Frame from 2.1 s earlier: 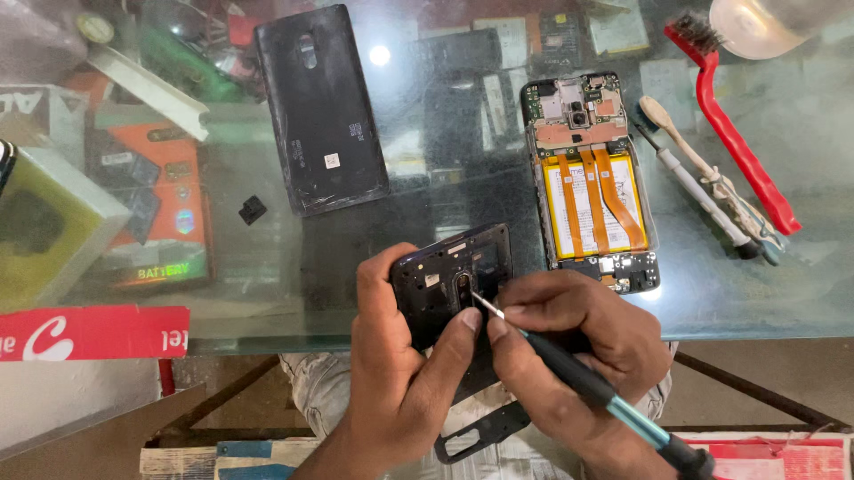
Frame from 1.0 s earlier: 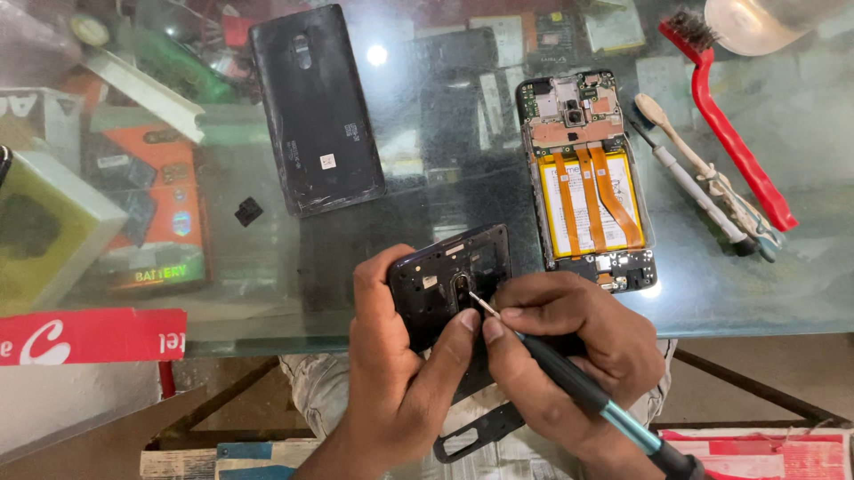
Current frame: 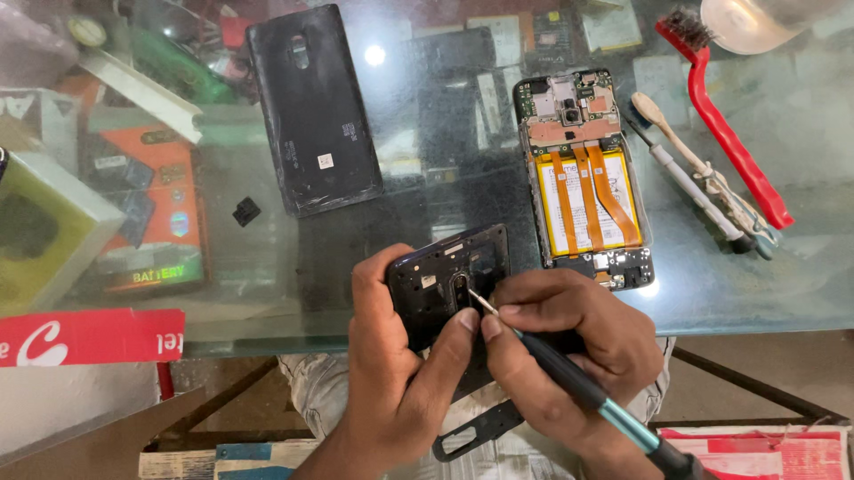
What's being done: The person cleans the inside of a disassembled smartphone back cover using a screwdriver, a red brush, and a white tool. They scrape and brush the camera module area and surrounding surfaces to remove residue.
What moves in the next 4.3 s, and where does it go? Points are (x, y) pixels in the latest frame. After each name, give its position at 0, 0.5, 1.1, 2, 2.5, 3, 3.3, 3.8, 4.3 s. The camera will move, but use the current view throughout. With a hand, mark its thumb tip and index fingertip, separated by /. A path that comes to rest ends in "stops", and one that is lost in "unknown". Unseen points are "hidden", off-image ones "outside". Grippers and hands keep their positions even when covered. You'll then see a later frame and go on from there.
black and teal screwdriver: (580, 387) (580, 394) (578, 378) (594, 382) (567, 385) (550, 376) (553, 385) stops
left hand: (465, 313)/(424, 255) (463, 314)/(422, 252) (465, 313)/(424, 252) (461, 313)/(420, 249) (442, 323)/(413, 246) stops
right hand: (498, 322)/(522, 316) (499, 320)/(521, 321) (499, 314)/(523, 309) (508, 318)/(531, 311) (493, 342)/(515, 331) (484, 321)/(513, 315) (484, 331)/(505, 323) stops

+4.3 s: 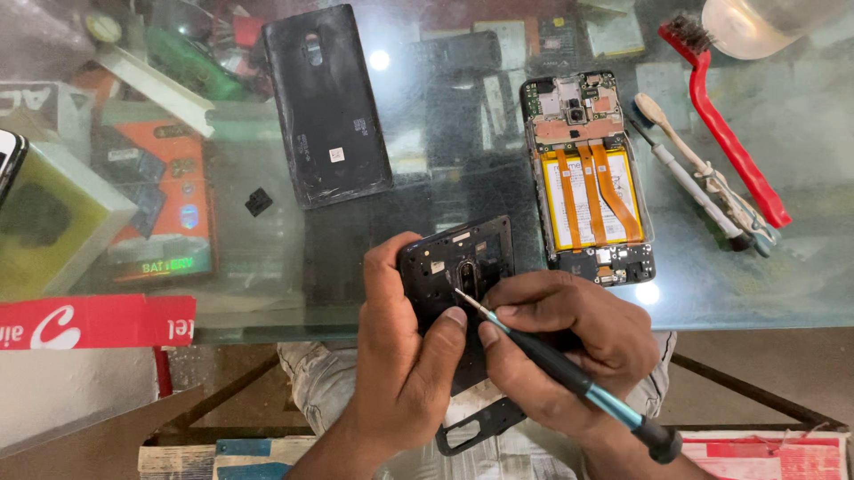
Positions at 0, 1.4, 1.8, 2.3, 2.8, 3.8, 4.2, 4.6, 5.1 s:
black phone inner housing frame: (472, 332) (474, 334) (474, 335) (483, 339) (481, 339) (446, 303) stops
black and teal screwdriver: (563, 372) (563, 367) (557, 363) (565, 356) (583, 373) (566, 377) (564, 378) (572, 377) (559, 380)
left hand: (449, 311)/(422, 242) (449, 312)/(421, 243) (450, 313)/(423, 245) (465, 309)/(426, 245) (469, 307)/(426, 266) stops
right hand: (489, 322)/(510, 317) (486, 317)/(511, 316) (491, 310)/(524, 307) (498, 305)/(525, 299) (513, 305)/(535, 291) (492, 302)/(524, 311) (489, 309)/(517, 312) (494, 306)/(525, 312) (486, 306)/(522, 316)

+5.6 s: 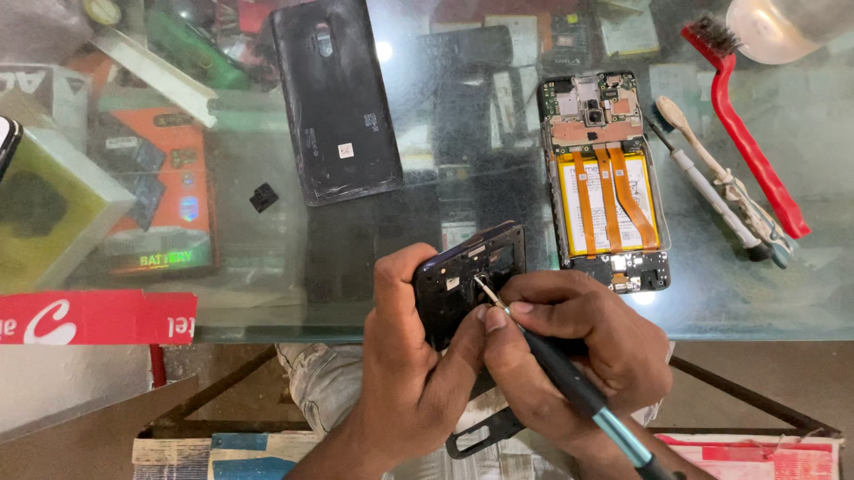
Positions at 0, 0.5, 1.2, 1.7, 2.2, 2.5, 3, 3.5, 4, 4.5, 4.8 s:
black phone inner housing frame: (458, 301) (464, 305) (464, 307) (505, 337) (504, 341) stops
black and teal screwdriver: (572, 384) (601, 379) (597, 379) (615, 378) (606, 371) (610, 372) (638, 373) (640, 382) (613, 389) (603, 372) (612, 374)
right hand: (500, 309)/(535, 320) (524, 309)/(556, 315) (517, 315)/(544, 316) (533, 306)/(564, 312) (528, 306)/(554, 310) (528, 303)/(559, 307) (594, 287)/(583, 275) (581, 309)/(556, 292) (533, 316)/(558, 316) (531, 309)/(553, 309) (534, 307)/(555, 307)

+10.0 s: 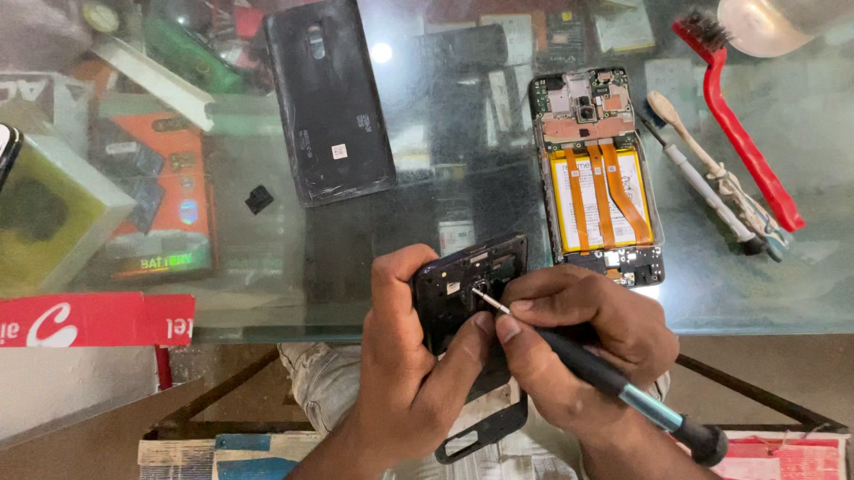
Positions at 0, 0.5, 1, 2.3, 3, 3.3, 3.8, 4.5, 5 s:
black phone inner housing frame: (495, 347) (495, 345) (483, 323) (483, 309) (478, 310) (480, 309) (493, 312) (476, 306) (474, 309)
black and teal screwdriver: (594, 372) (593, 373) (593, 334) (582, 361) (572, 341) (575, 342) (652, 353) (774, 206) (836, 132)
red brush: (733, 129) (733, 129) (733, 129) (733, 129) (733, 129) (733, 129) (733, 129) (733, 129) (735, 107)
left hand: (480, 318)/(442, 266) (479, 318)/(440, 268) (476, 281)/(434, 216) (471, 275)/(431, 203) (463, 275)/(423, 205) (465, 275)/(428, 203) (478, 281)/(442, 210) (465, 277)/(428, 203) (465, 275)/(431, 200)
right hand: (511, 316)/(534, 313) (518, 310)/(543, 310) (528, 280)/(557, 266) (522, 290)/(556, 289) (517, 283)/(545, 279) (514, 284)/(545, 280) (585, 278)/(629, 240) outside/(850, 216) (753, 154)/(770, 137)

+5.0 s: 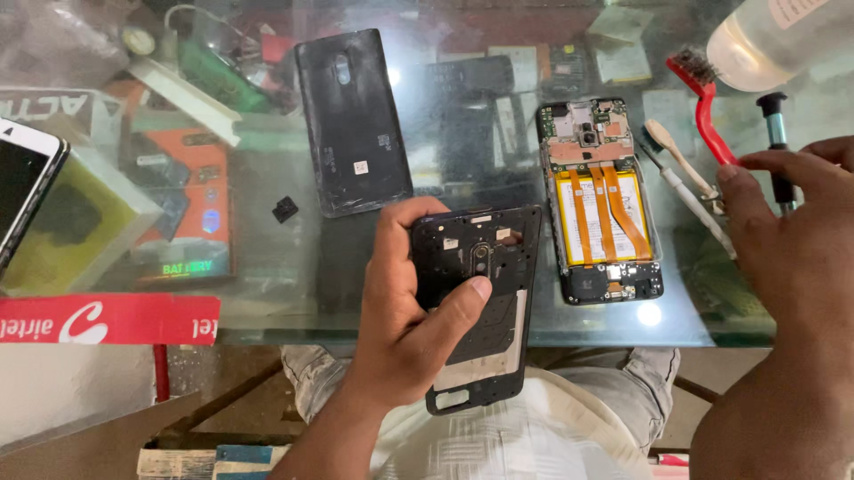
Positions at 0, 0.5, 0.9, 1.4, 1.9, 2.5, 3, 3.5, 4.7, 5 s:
black phone inner housing frame: (487, 313) (476, 313) (475, 310) (475, 309) (470, 308) (473, 304) (459, 307) (450, 310) (441, 310) (442, 308)
red brush: (714, 143) (618, 245) (536, 332) (531, 311) (543, 340) (545, 318) (535, 359) (499, 378) (470, 362) (464, 299)
left hand: (479, 283)/(450, 215) (461, 282)/(432, 212) (459, 276)/(431, 211) (459, 278)/(431, 214) (454, 272)/(421, 213) (460, 270)/(421, 211) (437, 274)/(415, 207) (397, 236)/(408, 214) (360, 234)/(393, 216) (377, 243)/(396, 219)
right hand: (737, 184)/(751, 170) (802, 201)/(814, 184) (559, 381)/(568, 354) (555, 377)/(569, 356) (551, 385)/(548, 352) (559, 391)/(565, 360) (543, 392)/(537, 361) (516, 394)/(500, 368) (508, 393)/(499, 363) (498, 367)/(491, 320)

